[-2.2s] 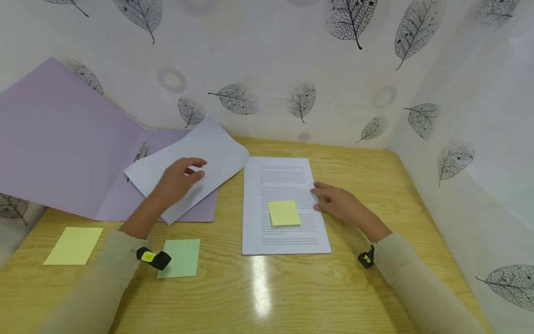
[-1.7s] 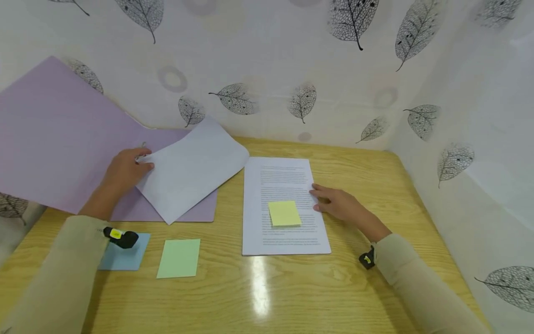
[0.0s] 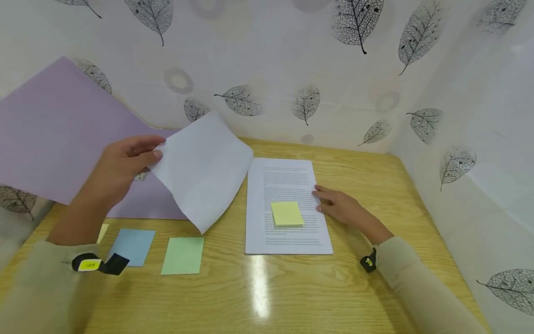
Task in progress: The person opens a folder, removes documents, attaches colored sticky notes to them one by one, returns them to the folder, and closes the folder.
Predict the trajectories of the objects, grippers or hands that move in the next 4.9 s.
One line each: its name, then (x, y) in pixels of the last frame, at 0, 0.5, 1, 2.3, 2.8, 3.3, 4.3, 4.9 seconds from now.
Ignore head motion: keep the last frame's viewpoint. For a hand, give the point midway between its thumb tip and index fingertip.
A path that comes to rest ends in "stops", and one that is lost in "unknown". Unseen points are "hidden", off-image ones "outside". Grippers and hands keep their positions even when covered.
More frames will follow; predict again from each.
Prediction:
purple folder with metal clip: (98, 153) (98, 153) (98, 153) (98, 153) (98, 153) (98, 153) (98, 153) (120, 165)
stapled printed document with sticky notes: (285, 204) (284, 204) (285, 203) (285, 204) (285, 203) (284, 204) (278, 190) (284, 190)
left hand: (163, 146) (231, 170) (278, 202) (253, 187) (253, 177) (253, 181) (191, 173) (55, 193)

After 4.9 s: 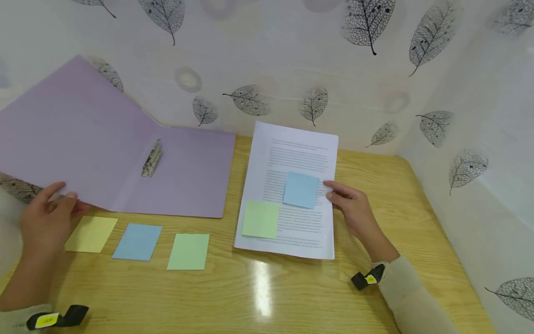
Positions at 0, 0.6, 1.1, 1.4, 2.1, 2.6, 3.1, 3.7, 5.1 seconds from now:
purple folder with metal clip: (132, 161) (142, 164) (196, 174) (223, 183) (233, 187) (234, 188) (234, 189) (234, 189) (235, 205)
stapled printed document with sticky notes: (290, 190) (291, 192) (286, 196) (288, 197) (291, 201) stops
left hand: (69, 187) (98, 186) (164, 202) (193, 212) (209, 219) (210, 219) (211, 220) (210, 219) (256, 161)
right hand: (325, 188) (327, 190) (321, 191) (322, 191) (323, 194) (322, 196) (319, 199) (317, 196) (316, 196)

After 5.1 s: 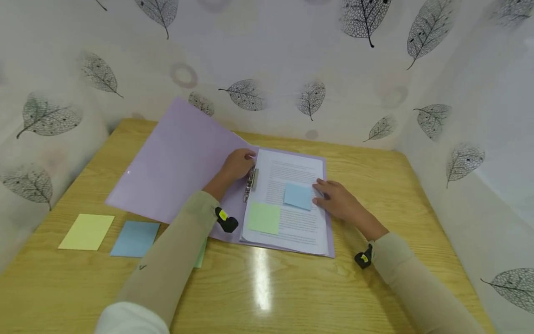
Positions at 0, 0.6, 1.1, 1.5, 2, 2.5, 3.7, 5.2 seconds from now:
purple folder with metal clip: (234, 193) (234, 193) (234, 193) (234, 193) (234, 193) (234, 193) (224, 189) hidden
left hand: (254, 157) (252, 166) (250, 179) (248, 186) (247, 190) (247, 190) (122, 175) unknown

